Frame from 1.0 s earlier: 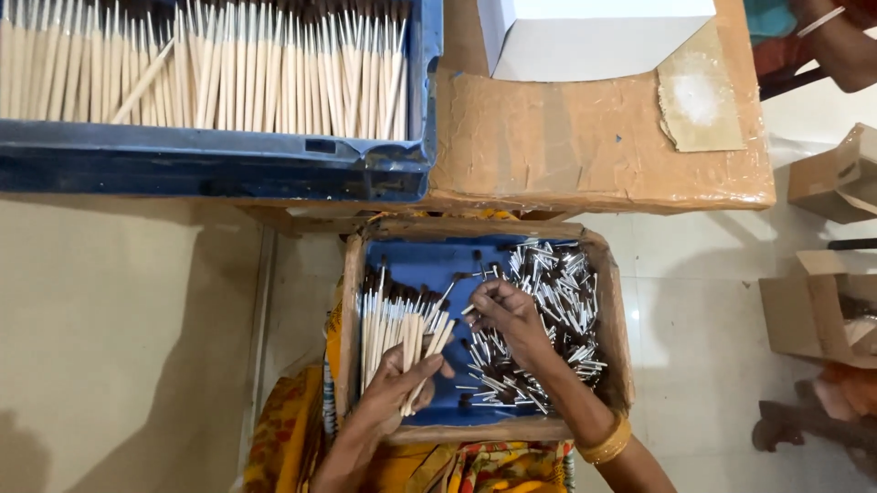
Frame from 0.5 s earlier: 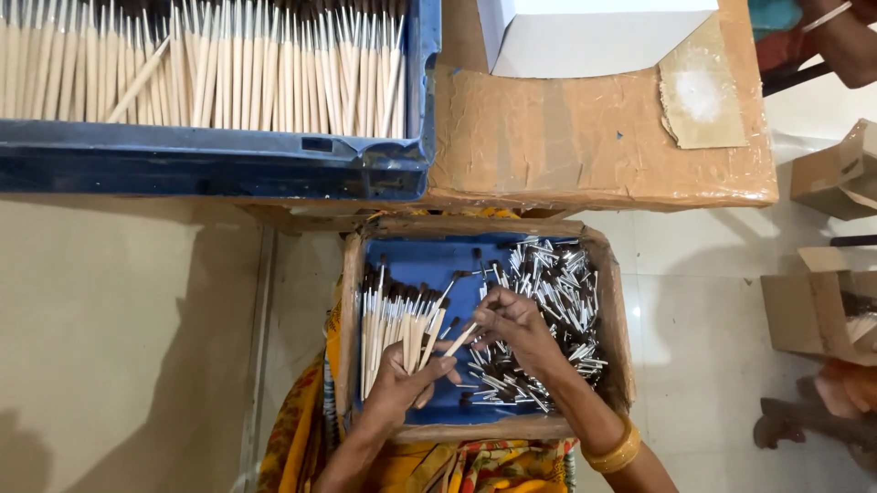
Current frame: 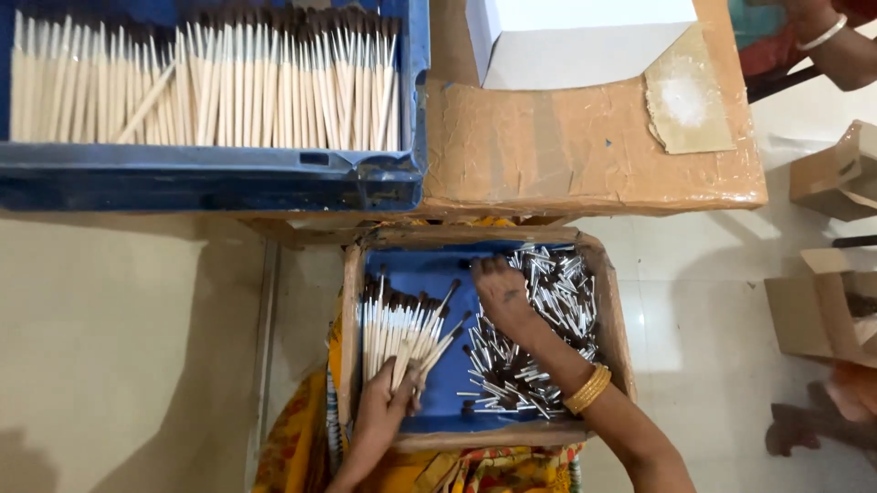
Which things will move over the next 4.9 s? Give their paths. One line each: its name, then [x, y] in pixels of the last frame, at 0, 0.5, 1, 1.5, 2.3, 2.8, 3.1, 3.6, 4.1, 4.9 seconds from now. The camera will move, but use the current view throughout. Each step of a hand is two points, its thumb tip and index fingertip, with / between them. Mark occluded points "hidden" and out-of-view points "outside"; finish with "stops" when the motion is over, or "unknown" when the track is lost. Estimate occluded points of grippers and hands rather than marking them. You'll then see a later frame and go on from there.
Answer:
bunch of bare wooden handles: [404, 364] [422, 355] [415, 361] [406, 360] [400, 367] [423, 348] [421, 347] [405, 365] [414, 358] [398, 361]
wooden paintbrush: hidden [452, 329] [445, 358] stops
left hand: [410, 378]/[411, 363] [438, 352]/[449, 343] [411, 369]/[406, 348] [429, 357]/[444, 345] [409, 376]/[413, 364] [435, 355]/[448, 344] [443, 354]/[451, 346] [410, 376]/[416, 366] [429, 358]/[439, 346] [406, 366]/[410, 356]
right hand: [478, 282]/[480, 266] [482, 302]/[481, 301] [467, 295]/[470, 286] [470, 304]/[468, 305] [484, 284]/[492, 276] [481, 301]/[478, 299] [475, 314]/[475, 317] [501, 295]/[507, 286] [482, 292]/[483, 293] [474, 275]/[485, 263]

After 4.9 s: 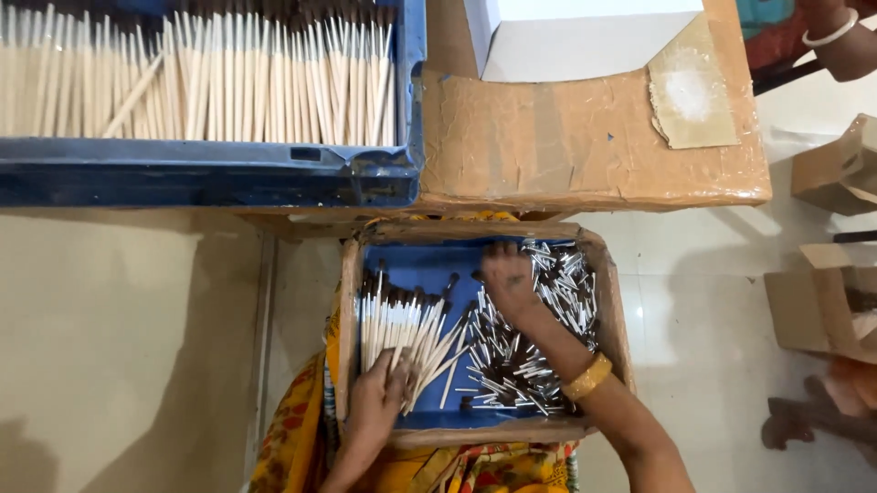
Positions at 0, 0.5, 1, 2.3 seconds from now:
pile of assembled paintbrushes: [395, 329] [395, 329] [395, 329] [422, 340]
left hand: [406, 367]/[409, 356] [428, 367]/[439, 361] [432, 375]/[440, 368] [429, 356]/[410, 326]
right hand: [475, 274]/[485, 262] [469, 318]/[467, 321] [469, 331]/[468, 334] [432, 362]/[432, 353]

